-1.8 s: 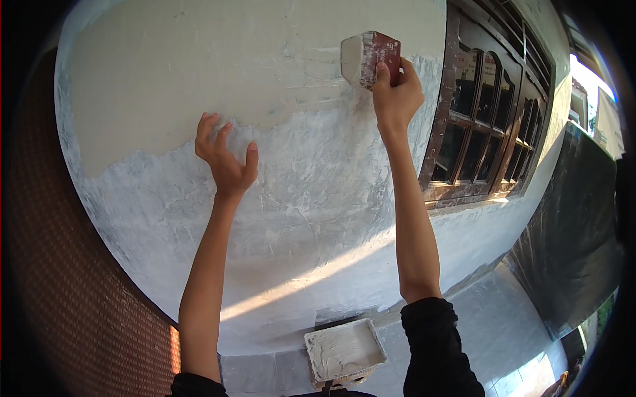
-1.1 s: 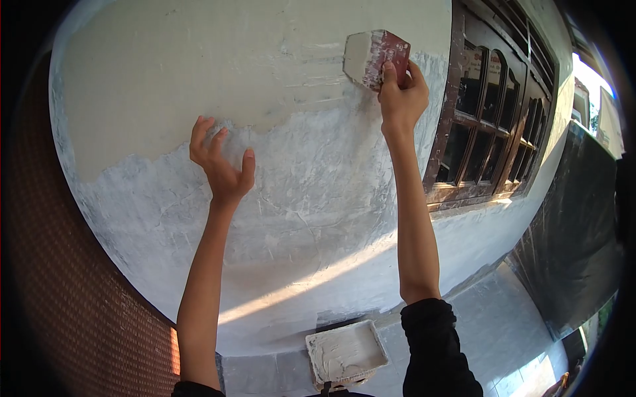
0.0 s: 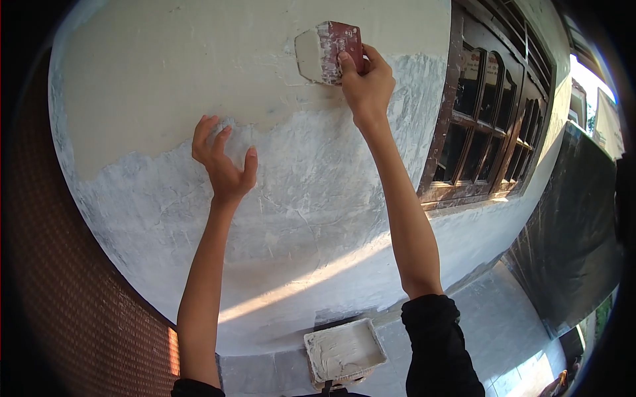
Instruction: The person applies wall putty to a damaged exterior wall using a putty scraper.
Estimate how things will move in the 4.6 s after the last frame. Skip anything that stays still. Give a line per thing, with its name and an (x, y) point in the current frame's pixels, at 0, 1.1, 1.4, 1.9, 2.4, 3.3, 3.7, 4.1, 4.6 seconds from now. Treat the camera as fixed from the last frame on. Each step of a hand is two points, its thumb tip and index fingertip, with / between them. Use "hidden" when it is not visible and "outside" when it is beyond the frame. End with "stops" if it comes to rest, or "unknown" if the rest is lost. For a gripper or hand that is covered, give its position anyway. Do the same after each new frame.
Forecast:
red putty scraper: (329, 53) (371, 55) (370, 59) (326, 62) (365, 54) (357, 78) (375, 68) (381, 69) (388, 255)
left hand: (253, 146)/(229, 126) (251, 147)/(224, 126) (253, 148)/(228, 127) (253, 151)/(230, 130) (253, 150)/(230, 128) (253, 150)/(232, 128) (256, 150)/(238, 126) (259, 150)/(241, 124) (322, 297)/(314, 284)
right hand: (346, 55)/(354, 49) (380, 62)/(389, 58) (380, 62)/(389, 59) (341, 66)/(351, 61) (377, 58)/(385, 51) (369, 83)/(378, 79) (380, 70)/(387, 68) (389, 76)/(397, 74) (398, 257)/(397, 252)

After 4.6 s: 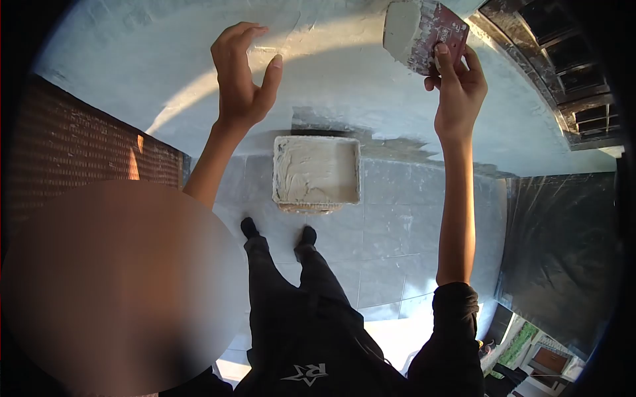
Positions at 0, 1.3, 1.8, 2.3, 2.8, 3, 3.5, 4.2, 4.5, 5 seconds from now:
red putty scraper: (425, 36) (326, 196) (327, 197) (327, 193) (339, 177) (351, 161) outside hidden hidden hidden
left hand: (276, 60)/(263, 29) (304, 203)/(277, 180) (303, 203)/(277, 181) (303, 204)/(276, 182) (299, 196)/(278, 174) (293, 174)/(276, 154) outside unknown
right hand: (443, 46)/(441, 42) (337, 200)/(330, 192) (335, 198)/(329, 195) (334, 190)/(332, 187) (344, 175)/(344, 174) (358, 157)/(354, 155) (477, 14)/(463, 2) unknown

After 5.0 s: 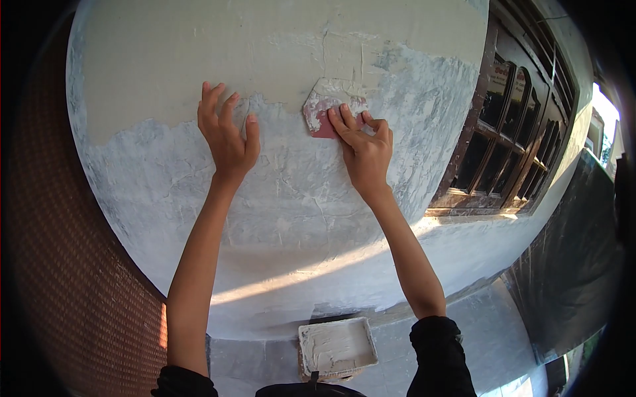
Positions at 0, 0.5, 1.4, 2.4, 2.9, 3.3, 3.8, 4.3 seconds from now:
red putty scraper: (331, 107) (391, 60) (365, 39) (364, 27) (349, 16) (375, 40) (434, 58) (414, 51)
left hand: (253, 114)/(236, 93) (251, 102)/(237, 79) (249, 106)/(237, 84) (248, 108)/(232, 85) (249, 110)/(234, 88) (249, 109)/(230, 87) (252, 110)/(236, 88) (254, 109)/(237, 87)
right hand: (344, 134)/(333, 112) (398, 72)/(403, 64) (378, 44)/(387, 39) (377, 31)/(384, 28) (361, 23)/(368, 20) (386, 47)/(397, 43) (438, 62)/(445, 59) (423, 60)/(430, 56)

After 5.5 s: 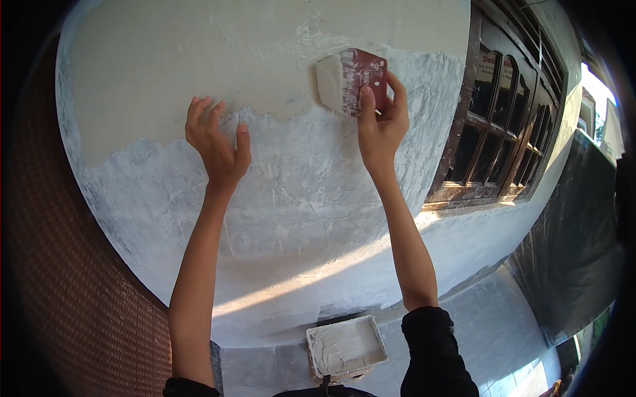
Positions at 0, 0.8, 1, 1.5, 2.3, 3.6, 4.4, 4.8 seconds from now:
red putty scraper: (352, 81) (342, 60) (397, 58) (407, 61) (392, 63) (356, 50) (414, 50) (362, 44)
right hand: (366, 88)/(381, 74) (357, 65)/(371, 52) (407, 64)/(422, 57) (418, 67)/(434, 57) (405, 69)/(420, 60) (367, 55)/(381, 46) (425, 55)/(439, 50) (375, 48)/(393, 38)

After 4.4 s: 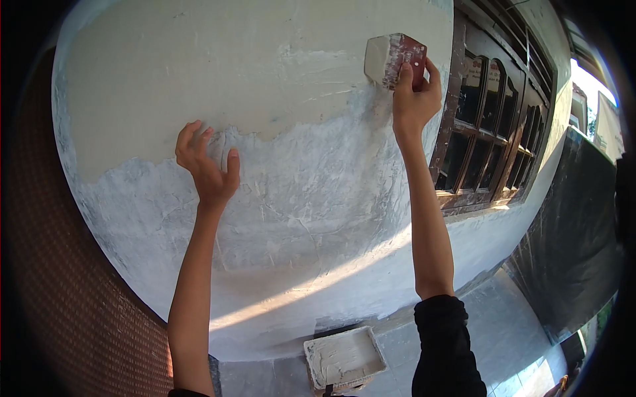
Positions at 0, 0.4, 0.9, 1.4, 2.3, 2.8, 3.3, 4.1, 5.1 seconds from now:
red putty scraper: (396, 62) (342, 59) (364, 62) (307, 72) (359, 90) (378, 92) (393, 95) (388, 85) (392, 85)
right hand: (406, 66)/(421, 60) (355, 63)/(372, 51) (376, 66)/(392, 57) (317, 76)/(331, 57) (371, 98)/(387, 85) (390, 97)/(398, 89) (403, 100)/(412, 90) (401, 95)/(414, 85) (400, 93)/(413, 87)

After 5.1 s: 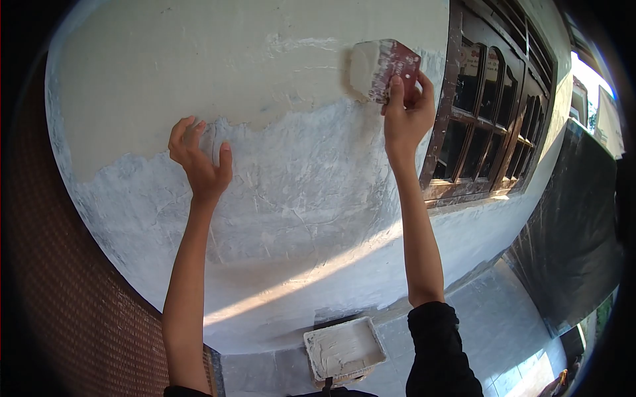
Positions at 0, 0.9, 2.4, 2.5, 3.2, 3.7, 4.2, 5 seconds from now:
red putty scraper: (385, 70) (365, 82) (379, 55) (339, 59) (387, 64) (334, 57) (326, 48) (348, 50)
right hand: (393, 79)/(407, 72) (375, 88)/(390, 80) (393, 61)/(404, 54) (354, 61)/(367, 49) (399, 67)/(411, 60) (350, 61)/(364, 48) (342, 53)/(356, 42) (361, 56)/(378, 46)

